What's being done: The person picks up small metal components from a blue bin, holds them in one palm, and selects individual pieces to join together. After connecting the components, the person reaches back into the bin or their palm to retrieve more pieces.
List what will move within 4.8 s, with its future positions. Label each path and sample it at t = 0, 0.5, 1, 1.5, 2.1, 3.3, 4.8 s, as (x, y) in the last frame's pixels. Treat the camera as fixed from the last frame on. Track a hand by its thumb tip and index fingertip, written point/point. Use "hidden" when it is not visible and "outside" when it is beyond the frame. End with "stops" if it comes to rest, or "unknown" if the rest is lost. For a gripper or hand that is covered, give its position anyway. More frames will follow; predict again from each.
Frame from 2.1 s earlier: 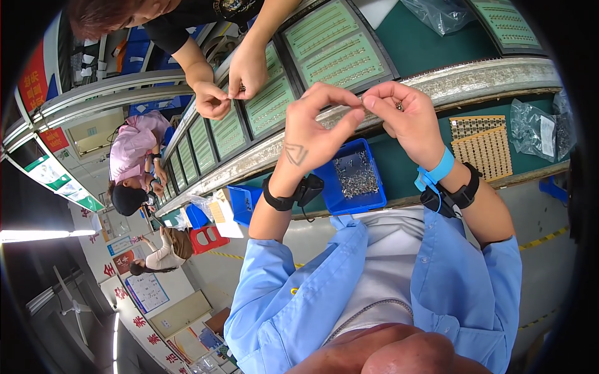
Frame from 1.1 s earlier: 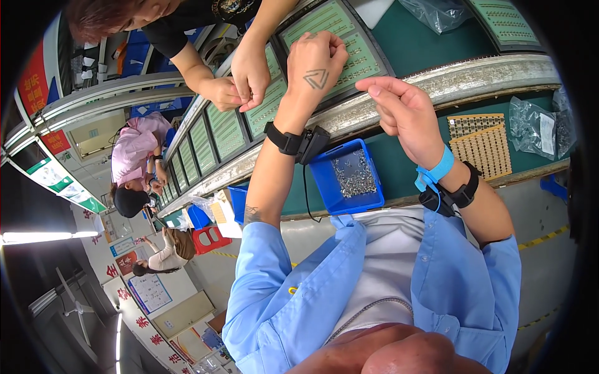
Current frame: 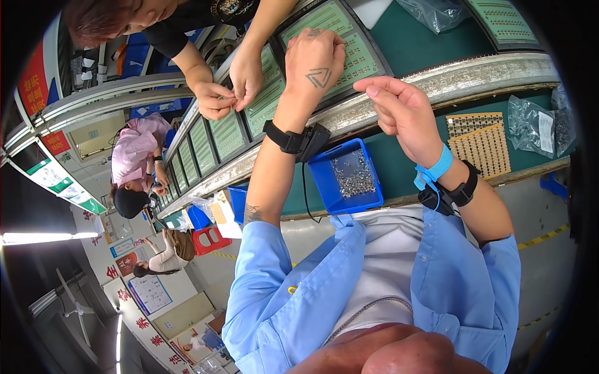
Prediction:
handful of small metal components: hidden (392, 103) (344, 145) (337, 149) (345, 140) hidden hidden
left hand: (341, 47)/(336, 45) (328, 75)/(328, 69) (329, 154)/(322, 146) (319, 148)/(312, 147) (312, 152)/(306, 154) (285, 146)/(277, 147) (280, 95)/(278, 94)
right hand: (369, 88)/(353, 85) (395, 69)/(359, 76) (348, 84)/(302, 119) (329, 101)/(300, 131) (323, 139)/(321, 140) (330, 98)/(356, 129) (343, 97)/(349, 91)

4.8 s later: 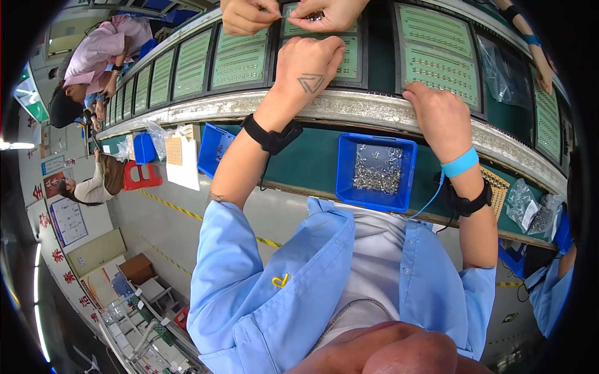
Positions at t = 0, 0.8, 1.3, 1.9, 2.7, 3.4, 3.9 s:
left hand: (341, 50)/(337, 48) (281, 52)/(277, 50) (288, 51)/(285, 51) (283, 53)/(283, 49) (361, 125)/(379, 118) (363, 124)/(365, 115) (364, 128)/(373, 120)
right hand: (407, 94)/(412, 91) (398, 134)/(394, 128) unknown

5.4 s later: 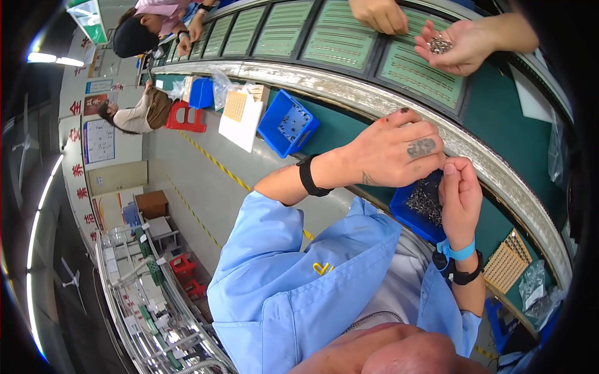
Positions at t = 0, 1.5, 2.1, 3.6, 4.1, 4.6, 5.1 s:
small metal component: hidden hidden hidden (445, 162) (408, 65) hidden hidden
left hand: (426, 159)/(434, 158) (395, 56)/(392, 52) (439, 141)/(447, 138) (432, 160)/(441, 158) (408, 75)/(407, 70) (411, 62)/(410, 58) (409, 61)/(409, 58)
right hand: (447, 164)/(440, 165) (435, 167)/(435, 142) (499, 150)/(452, 123) (450, 158)/(450, 169) (444, 158)/(434, 154) stops

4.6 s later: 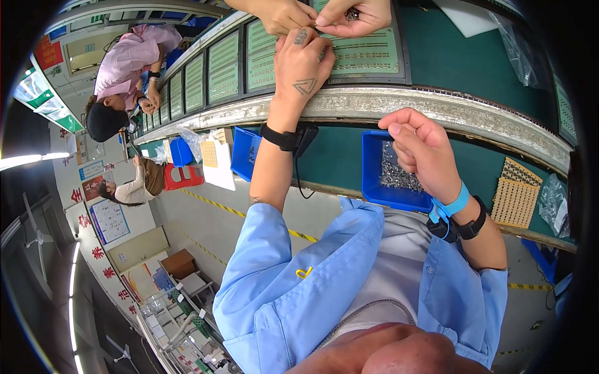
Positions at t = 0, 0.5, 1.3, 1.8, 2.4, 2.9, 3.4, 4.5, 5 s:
small metal component: hidden hidden hidden hidden (385, 124) (386, 127) (338, 45) hidden hidden
left hand: (330, 51)/(328, 47) (328, 50)/(327, 48) (383, 119)/(389, 111) (387, 130)/(398, 123) (378, 129)/(379, 122) (368, 126)/(378, 122) (334, 48)/(330, 44) (341, 49)/(337, 46) (343, 49)/(338, 46)
right hand: (390, 126)/(380, 126) (390, 127)/(381, 127) (446, 88)/(381, 92) (438, 94)/(378, 97) (389, 124)/(384, 135) (391, 122)/(384, 137) (385, 126)/(376, 134) unknown

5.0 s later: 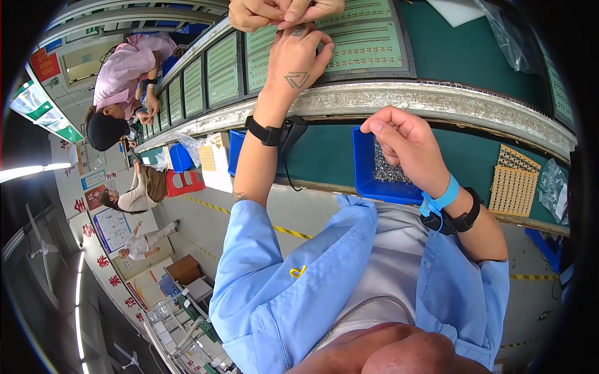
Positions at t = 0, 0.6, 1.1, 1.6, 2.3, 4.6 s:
left hand: (330, 48)/(325, 45) (369, 130)/(377, 123) (387, 154)/(395, 151) (380, 141)/(383, 135) (369, 127)/(364, 123) (347, 39)/(345, 34)
right hand: (372, 124)/(363, 131) (413, 86)/(366, 98) (422, 85)/(365, 97) (409, 85)/(362, 97) (378, 121)/(371, 121) (373, 124)/(360, 125)

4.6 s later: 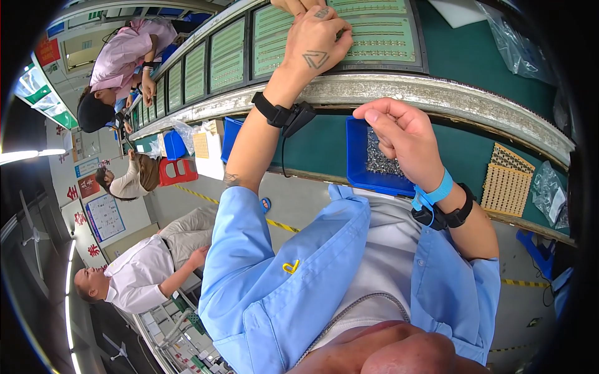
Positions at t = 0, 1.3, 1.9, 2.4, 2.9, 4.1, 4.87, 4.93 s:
small metal component: hidden hidden hidden (391, 110) (374, 96) (375, 107) (351, 38) (351, 32)
left hand: (346, 32)/(344, 27) (396, 143)/(400, 138) (376, 122)/(375, 113) (383, 115)/(379, 106) (366, 102)/(365, 94) (361, 109)/(366, 102) (349, 45)/(346, 39) (347, 37)/(344, 32)
right hand: (367, 113)/(354, 115) (437, 78)/(394, 82) (388, 101)/(380, 121) (392, 97)/(385, 118) (392, 90)/(374, 119) (381, 98)/(376, 111) (383, 96)/(368, 100) (382, 96)/(368, 100)

